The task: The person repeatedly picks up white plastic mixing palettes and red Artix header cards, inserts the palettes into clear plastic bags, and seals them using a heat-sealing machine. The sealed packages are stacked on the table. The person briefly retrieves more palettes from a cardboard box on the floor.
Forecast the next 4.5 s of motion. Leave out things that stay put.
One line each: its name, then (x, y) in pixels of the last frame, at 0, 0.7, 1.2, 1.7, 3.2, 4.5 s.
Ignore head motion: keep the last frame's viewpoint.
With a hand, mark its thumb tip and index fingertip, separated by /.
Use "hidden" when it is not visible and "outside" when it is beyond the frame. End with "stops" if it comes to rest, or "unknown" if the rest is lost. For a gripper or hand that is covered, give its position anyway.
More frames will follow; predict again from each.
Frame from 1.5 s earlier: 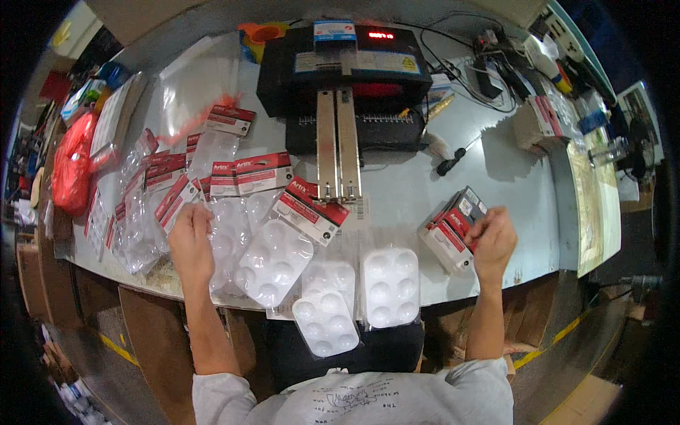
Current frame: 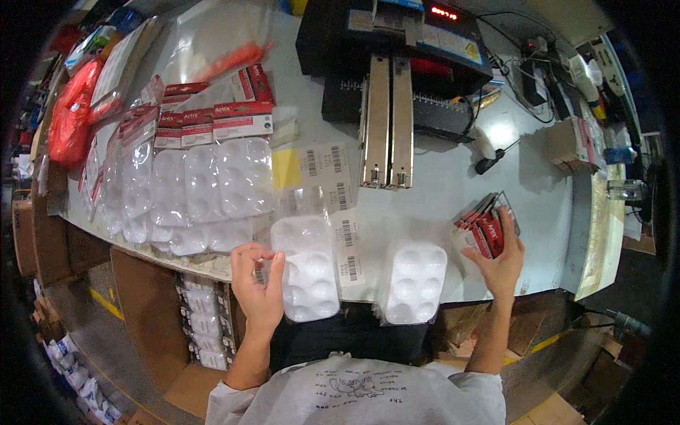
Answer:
bagged white mixing palette: (310, 285) (367, 305) (358, 287) (360, 249) (220, 215) (220, 215)
red Artix header card: (483, 236) (408, 254) (370, 218) (362, 169) (211, 151) (211, 151)
bagged white mixing palette: hidden (305, 235) (305, 235) (305, 235) (364, 308) (358, 244)
red Artix header card: hidden hidden hidden hidden (397, 258) (358, 171)
left hand: (277, 257)/(268, 258) (363, 268)/(365, 270) (327, 237)/(336, 246) (330, 185)/(331, 199) (359, 271)/(359, 270) (318, 193)/(316, 193)
right hand: (464, 253)/(501, 212) (395, 267)/(414, 247) (410, 248)/(405, 252) (404, 196)/(398, 204) (385, 267)/(404, 249) (413, 194)/(409, 194)

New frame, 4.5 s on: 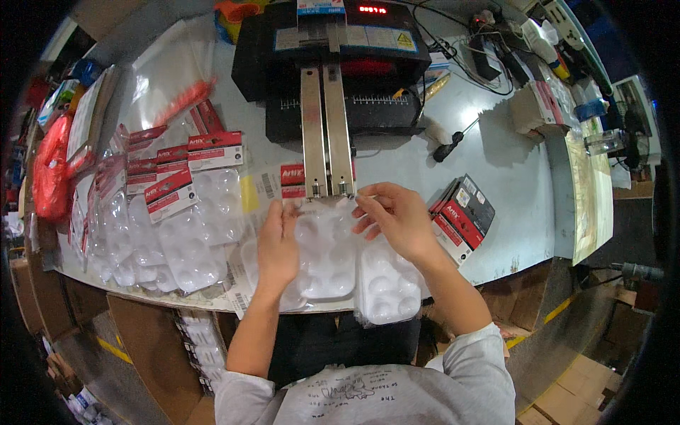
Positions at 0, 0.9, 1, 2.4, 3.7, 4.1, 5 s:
bagged white mixing palette: (325, 255) (353, 313) (349, 312) (323, 261) (150, 244) stops
red Artix header card: (317, 184) (387, 250) (384, 250) (319, 197) (159, 183) stops
bagged white mixing palette: (271, 265) (271, 265) (271, 265) (271, 265) (282, 273) (313, 323) (321, 306)
red Artix header card: hidden hidden hidden hidden (455, 225) (360, 250) (326, 242)
left hand: (279, 213)/(280, 213) (340, 276)/(343, 270) (339, 278)/(342, 272) (286, 219)/(293, 231) (252, 242)/(241, 239) (294, 280)/(299, 277) (287, 262)/(296, 273)
right hand: (369, 197)/(367, 197) (397, 269)/(406, 238) (387, 270)/(397, 242) (364, 214)/(358, 223) (444, 237)/(470, 212) (357, 275)/(368, 234) (369, 265)/(369, 270)

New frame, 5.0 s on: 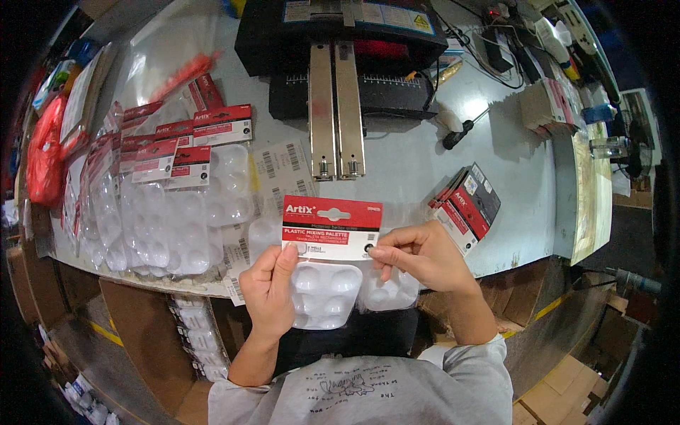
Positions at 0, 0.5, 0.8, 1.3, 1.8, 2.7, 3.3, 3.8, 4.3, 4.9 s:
bagged white mixing palette: (323, 295) (328, 232) (310, 247) (230, 151) stops
red Artix header card: (330, 227) (319, 165) (302, 169) (201, 114) stops
bagged white mixing palette: (266, 236) (266, 236) (266, 236) (266, 236) (279, 260) (314, 292) (332, 302) (323, 288) (330, 266) (323, 244)
red Artix header card: hidden hidden hidden (461, 206) (462, 206) (412, 222) (359, 242) (331, 223) (326, 198) (317, 167)
left hand: (288, 248)/(296, 258) (287, 183)/(293, 198) (253, 183)/(255, 182) (263, 224)/(247, 209) (259, 232)/(244, 223) (309, 259)/(314, 256) (330, 264)/(327, 263) (286, 243)/(296, 243) (286, 216)/(293, 227) (266, 192)/(273, 193)
right hand: (374, 252)/(374, 258) (368, 180)/(359, 192) (412, 176)/(404, 181) (444, 225)/(486, 181) (445, 227)/(485, 184) (383, 226)/(397, 205) (352, 242)/(376, 230) (374, 246)/(372, 258) (371, 213)/(367, 225) (411, 173)/(402, 182)

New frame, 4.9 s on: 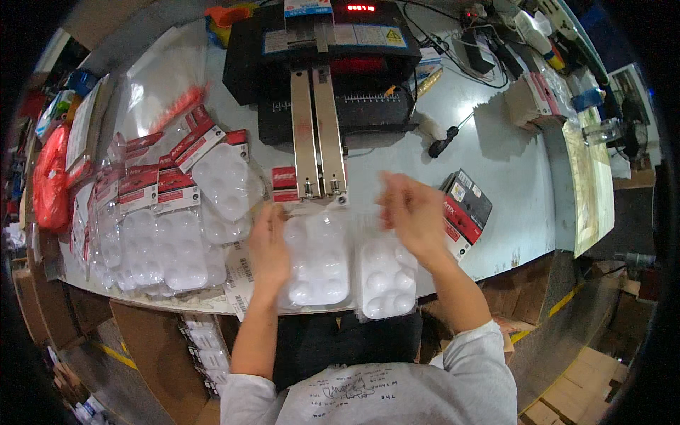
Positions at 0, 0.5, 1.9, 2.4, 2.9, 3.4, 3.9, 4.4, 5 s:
bagged white mixing palette: (318, 259) (236, 236) stops
red Artix header card: (308, 187) (210, 189) stops
bagged white mixing palette: (276, 258) (276, 258) (300, 297) (279, 329) (300, 317) (320, 314) (331, 310) (318, 302) (320, 299)
red Artix header card: hidden (451, 212) hidden hidden (336, 307) (349, 260) (351, 265) (316, 243) (320, 238)
left hand: (263, 214)/(269, 214) (268, 237)/(251, 227) (265, 256)/(277, 262) (260, 295)/(270, 297) (301, 283)/(301, 275) (311, 281)/(314, 277) (318, 278)/(318, 278) (277, 266)/(291, 270) (278, 259)/(288, 266)
right hand: (396, 186)/(389, 195) (435, 233)/(474, 183) (323, 238)/(316, 238) (324, 271)/(302, 243) (323, 332)/(305, 262) (336, 275)/(347, 254) (337, 279)/(344, 256) (360, 267)/(361, 273) (364, 265)/(361, 270)

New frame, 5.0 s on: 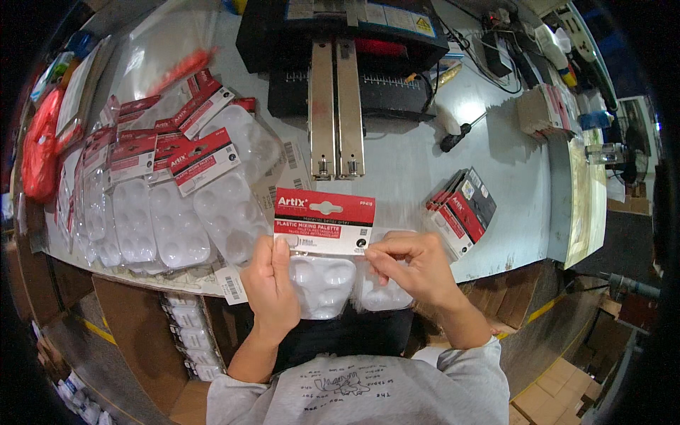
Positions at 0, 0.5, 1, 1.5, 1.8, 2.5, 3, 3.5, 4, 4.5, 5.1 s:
bagged white mixing palette: (322, 287) (325, 232) (329, 234) (208, 235) stops
red Artix header card: (323, 221) (320, 165) (317, 165) (168, 188) (168, 188) (168, 188) (168, 188) (168, 188) (168, 188) hidden hidden
bagged white mixing palette: (382, 282) (382, 282) (382, 282) (382, 282) (391, 270) (343, 304) (328, 286) (324, 243) (277, 249) (186, 231) (186, 231)
red Artix header card: hidden hidden hidden (453, 215) (453, 214) (368, 247) (340, 222) (323, 172) (270, 175) (178, 162) (178, 162)
bagged white mixing palette: hidden hidden hidden hidden hidden hidden (394, 275) (394, 275) (394, 275) (399, 269) (355, 300)
left hand: (279, 241)/(288, 248) (287, 181)/(292, 196) (286, 184)/(291, 199) (294, 226)/(274, 218) (350, 235)/(342, 235) (333, 263)/(338, 262) (295, 244)/(304, 249) (285, 195)/(289, 209) (229, 197)/(223, 192) (362, 232)/(351, 228) (331, 248)/(344, 240)
right hand: (370, 254)/(365, 258) (365, 184)/(358, 196) (364, 185)/(354, 194) (436, 230)/(482, 190) (435, 232)/(480, 186) (364, 253)/(374, 238) (376, 246)/(378, 257) (367, 197)/(361, 208) (446, 182)/(439, 202) (430, 232)/(470, 184) (451, 210)/(472, 187)

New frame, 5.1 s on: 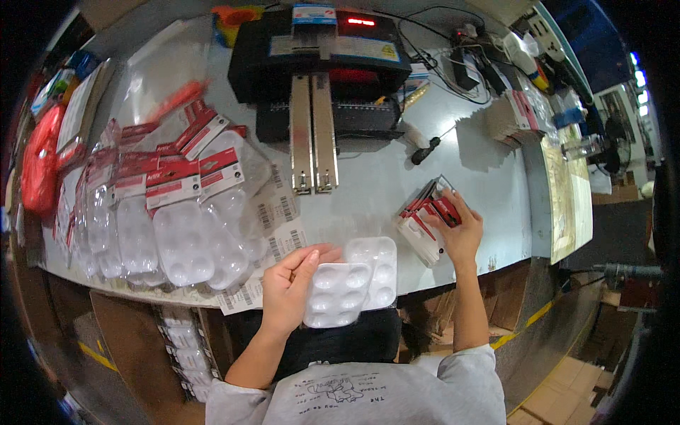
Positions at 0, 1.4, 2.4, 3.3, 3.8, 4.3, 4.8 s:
bagged white mixing palette: (336, 294) (315, 282) (217, 258) hidden hidden hidden hidden
red Artix header card: (438, 215) (312, 225) (201, 199) hidden hidden hidden hidden
bagged white mixing palette: (374, 271) (374, 271) (374, 271) (333, 299) (314, 286) (310, 243) (209, 238)
red Artix header card: hidden hidden (427, 224) (353, 252) (316, 230) (302, 185) (185, 179)
left hand: (315, 255)/(327, 249) (280, 236)/(287, 243) (337, 245)/(319, 234) (322, 268)/(325, 270) (281, 250)/(291, 256) (271, 198)/(275, 216) (188, 198)/(174, 195)
right hand: (427, 218)/(446, 195) (349, 241)/(347, 250) (416, 238)/(453, 192) (343, 255)/(354, 243) (356, 251)/(354, 258) (340, 201)/(336, 208) (412, 239)/(451, 187)

